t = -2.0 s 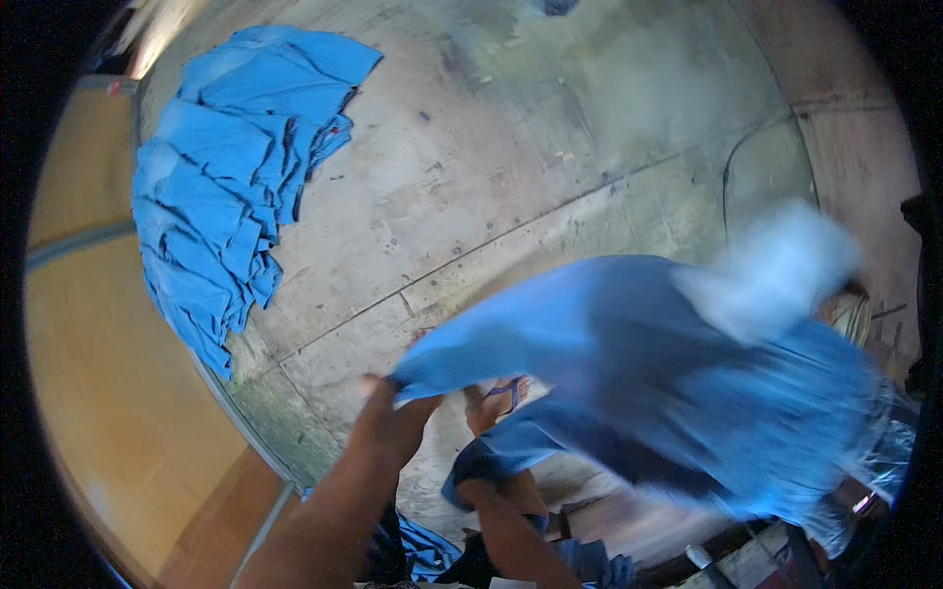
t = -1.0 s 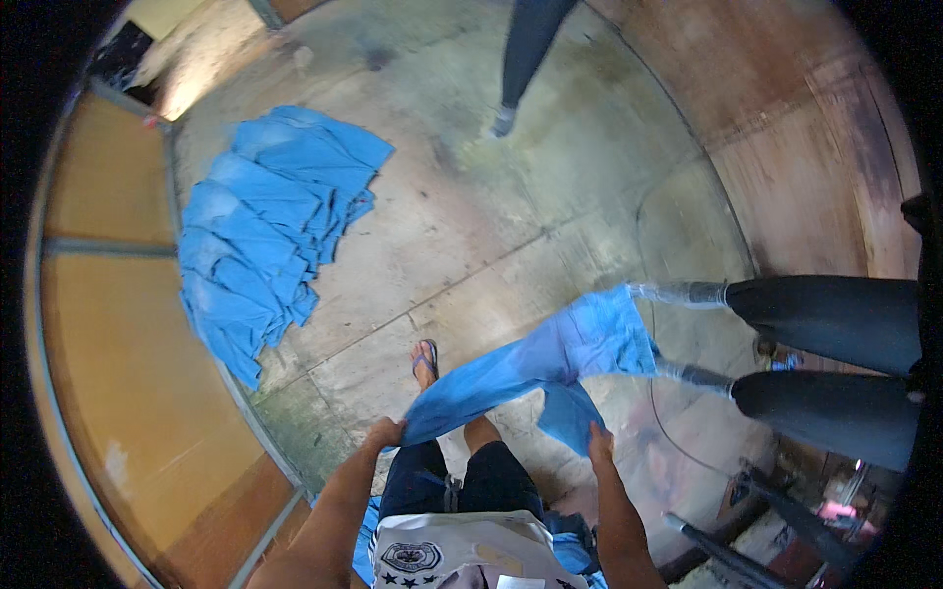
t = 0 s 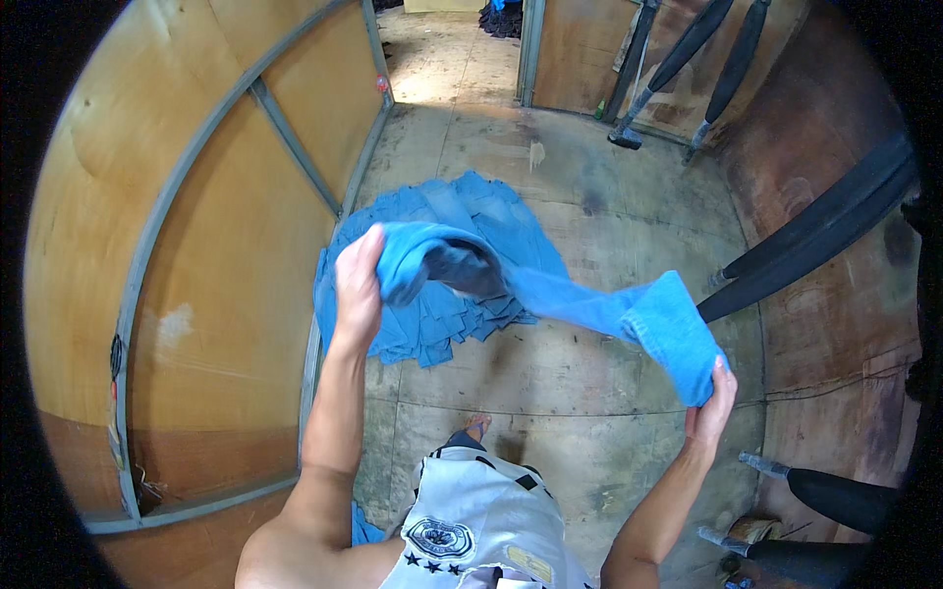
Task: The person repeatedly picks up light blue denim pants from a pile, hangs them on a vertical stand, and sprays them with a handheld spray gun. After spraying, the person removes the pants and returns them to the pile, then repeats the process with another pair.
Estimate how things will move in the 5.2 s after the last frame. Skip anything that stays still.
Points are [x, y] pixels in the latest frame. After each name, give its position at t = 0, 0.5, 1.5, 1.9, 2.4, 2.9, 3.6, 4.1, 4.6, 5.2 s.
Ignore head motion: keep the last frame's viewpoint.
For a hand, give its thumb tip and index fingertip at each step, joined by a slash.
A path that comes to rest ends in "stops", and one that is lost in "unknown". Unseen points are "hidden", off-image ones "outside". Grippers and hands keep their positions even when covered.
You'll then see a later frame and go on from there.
light blue denim pants: [553, 294] [438, 256] hidden hidden hidden hidden hidden hidden hidden hidden
left hand: [379, 240]/[402, 260] [403, 447]/[395, 443] [507, 561]/[506, 559] [507, 585]/[506, 580] outside outside outside outside outside outside
right hand: [716, 360]/[697, 352] [550, 541]/[544, 541] outside outside outside outside outside outside outside [230, 587]/[231, 582]

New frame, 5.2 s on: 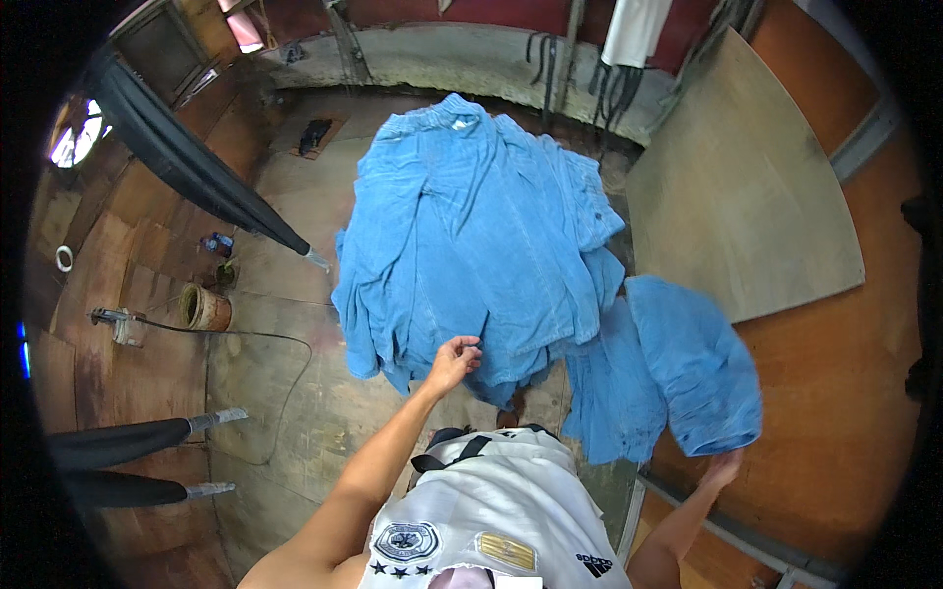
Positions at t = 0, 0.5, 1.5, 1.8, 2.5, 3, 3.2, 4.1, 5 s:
light blue denim pants: [700, 368] [603, 358] [603, 358] [603, 358] [603, 358] hidden hidden hidden hidden
light blue denim pants: [449, 221] [465, 211] [478, 418] [617, 430] [693, 353] [590, 373] [590, 373] [590, 373] hidden
light blue denim pants: hidden hidden [429, 246] [429, 246] [429, 246] [418, 256] [412, 269] [435, 332] [275, 539]
left hand: [476, 347]/[477, 340] [551, 349]/[525, 366] [531, 464]/[583, 445] [509, 445]/[519, 426] [448, 340]/[432, 339] [437, 342]/[418, 353] [444, 365]/[443, 393] [414, 360]/[419, 344] [267, 536]/[273, 519]
right hand: [739, 446]/[738, 436] [602, 406]/[597, 405] [617, 392]/[601, 380] [701, 389]/[705, 358] [725, 419]/[729, 416] [574, 412]/[571, 410] [519, 331]/[511, 332] [587, 404]/[601, 376] [304, 502]/[296, 487]

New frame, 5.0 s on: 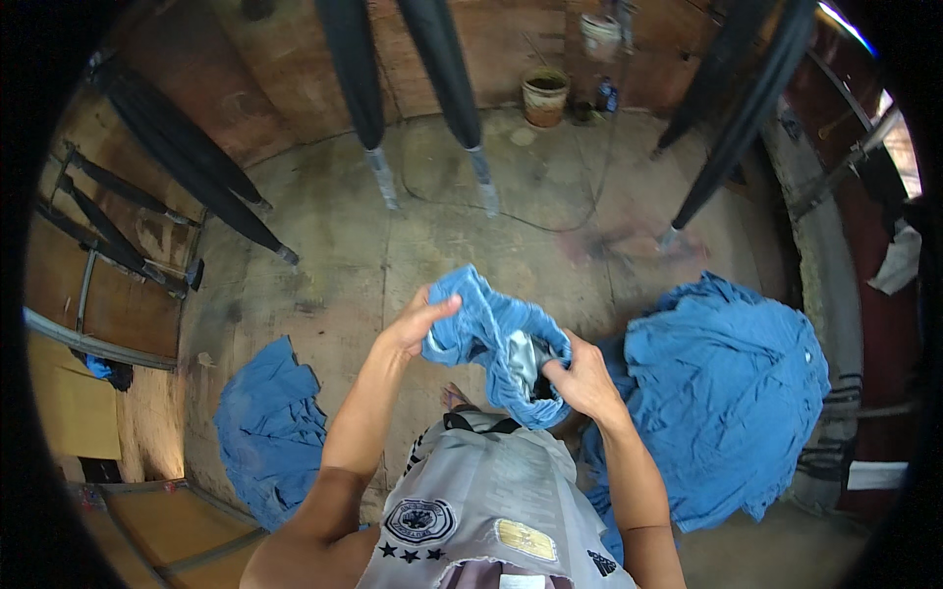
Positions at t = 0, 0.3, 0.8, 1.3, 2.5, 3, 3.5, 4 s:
light blue denim pants: [498, 346] [439, 303] [426, 240] [433, 275] [444, 242] [440, 225] [372, 177] [391, 100]
left hand: [453, 300]/[465, 295] [413, 297]/[411, 298] [403, 243]/[387, 229] [417, 311]/[420, 313] [435, 232]/[433, 237] [406, 213]/[405, 223] [353, 161]/[353, 171] [354, 65]/[355, 73]
right hand: [546, 363]/[545, 338] [489, 281]/[477, 272] [479, 237]/[469, 232] [514, 273]/[516, 279] [484, 230]/[485, 239] [479, 199]/[479, 197] [441, 155]/[442, 155] [469, 59]/[472, 63]

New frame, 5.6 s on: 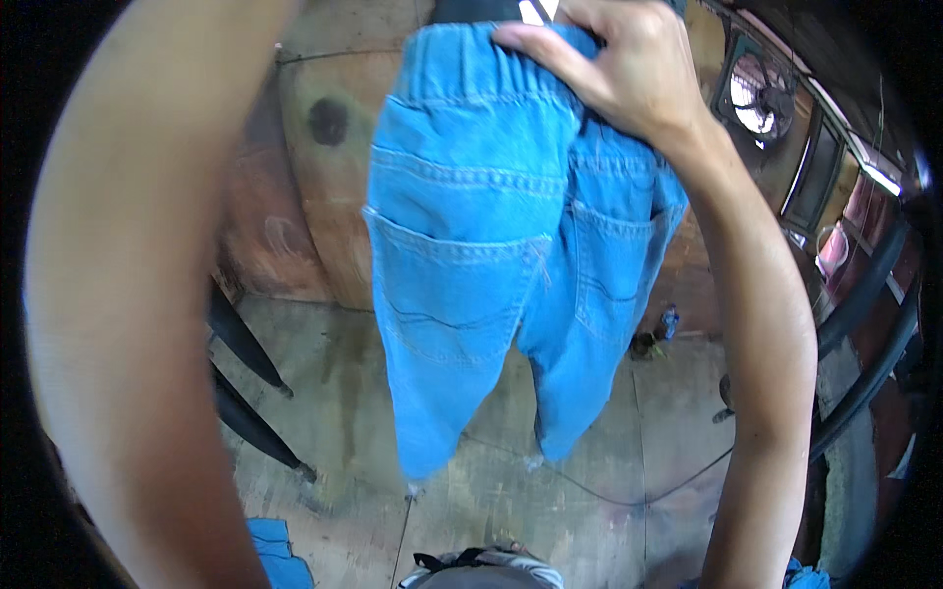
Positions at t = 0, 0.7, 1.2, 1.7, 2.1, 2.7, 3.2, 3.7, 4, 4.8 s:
light blue denim pants: [516, 250] [558, 227] [530, 216] [516, 204] [523, 220] [545, 258] [575, 311] [544, 357] [548, 316] [539, 296]
spray gun with canister: [726, 392] [726, 392] [726, 392] [726, 392] [726, 392] [726, 392] [763, 372] [761, 380] [783, 397] [622, 516]
black inflatable leg form: [486, 12] hidden hidden hidden hidden hidden [554, 30] [545, 27] [458, 43] [480, 38]
right hand: [500, 36]/[562, 32] [526, 41]/[575, 50] [504, 39]/[553, 54] [515, 16]/[548, 42] [565, 17]/[588, 55] [712, 117]/[729, 99] [792, 368]/[808, 364] [784, 348]/[766, 347] [816, 348]/[795, 358] [632, 499]/[649, 466]

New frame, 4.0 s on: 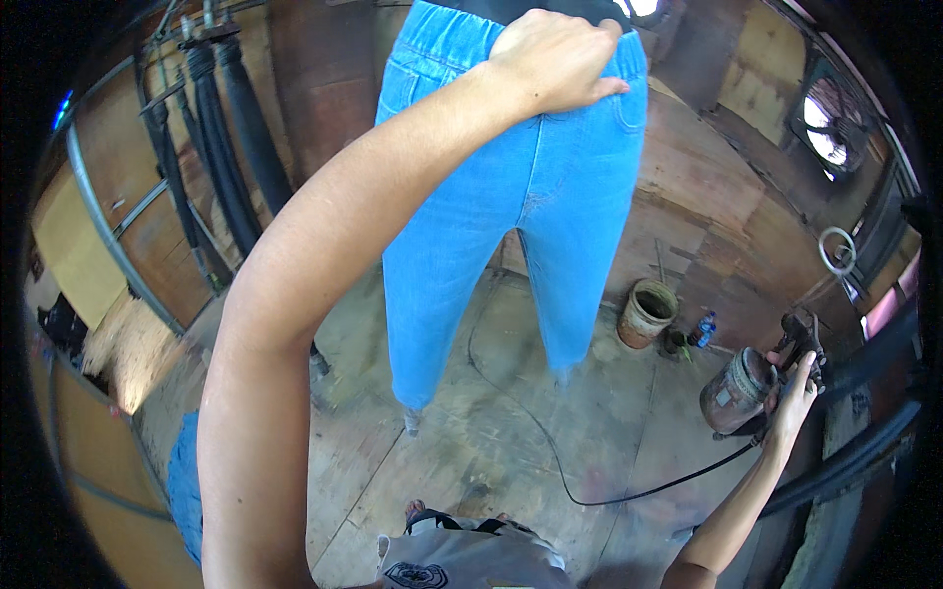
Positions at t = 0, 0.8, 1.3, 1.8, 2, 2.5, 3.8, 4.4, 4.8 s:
light blue denim pants: [516, 206] [519, 197] [496, 210] [493, 202] [500, 204] [509, 202] [489, 218] [520, 193] [500, 212]
spray gun with canister: [756, 380] [564, 449] [570, 438] [622, 416] [602, 442] [519, 432] [492, 474] [565, 492] [625, 423]
black inflatable leg form: [516, 10] [517, 9] hidden hidden hidden hidden hidden [487, 13] outside
left hand: [618, 84]/[596, 34] [631, 71]/[620, 42] [613, 79]/[589, 34] [591, 78]/[555, 34] [584, 76]/[549, 35] [597, 46]/outside outside outside outside
right hand: [812, 354]/[789, 361] [573, 430]/[603, 406] [579, 431]/[611, 402] [658, 448]/[688, 397] [627, 432]/[643, 407] [520, 419]/[540, 401] [479, 454]/[494, 443] [572, 478]/[588, 458] [638, 419]/[662, 388]

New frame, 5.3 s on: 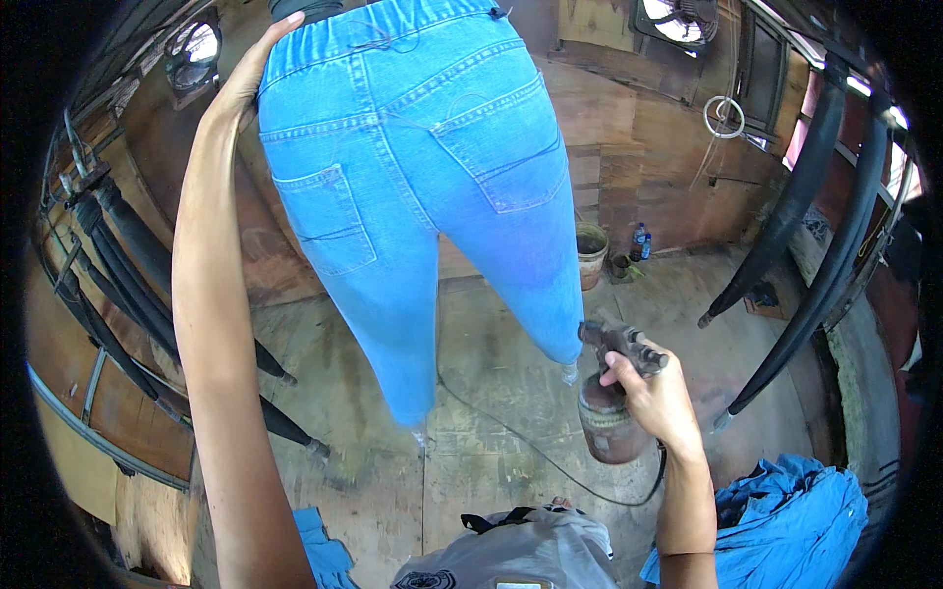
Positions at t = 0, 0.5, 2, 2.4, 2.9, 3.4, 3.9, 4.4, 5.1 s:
light blue denim pants: [427, 199] [442, 182] [424, 199] [433, 203] [421, 203] [427, 191] [431, 180] [435, 188] [399, 180]
spray gun with canister: [614, 390] [635, 348] [497, 403] [491, 373] [494, 400] [479, 415] [559, 445] [679, 338] [673, 274]
black inflatable leg form: [309, 9] [325, 7] hidden hidden [393, 1] outside outside outside [337, 6]
left hand: [293, 19]/[308, 42] [302, 26]/[324, 42] [357, 3]/[290, 27] outside/[302, 22] [349, 9]/[299, 19] [311, 23]/[324, 35] outside outside [688, 193]/[685, 196]
right hand: [612, 360]/[612, 328] [651, 337]/[651, 307] [499, 387]/[509, 346] [498, 396]/[526, 332] [499, 378]/[504, 332] [470, 382]/[466, 359] [558, 419]/[557, 410] [678, 320]/[677, 288] [685, 239]/[680, 239]

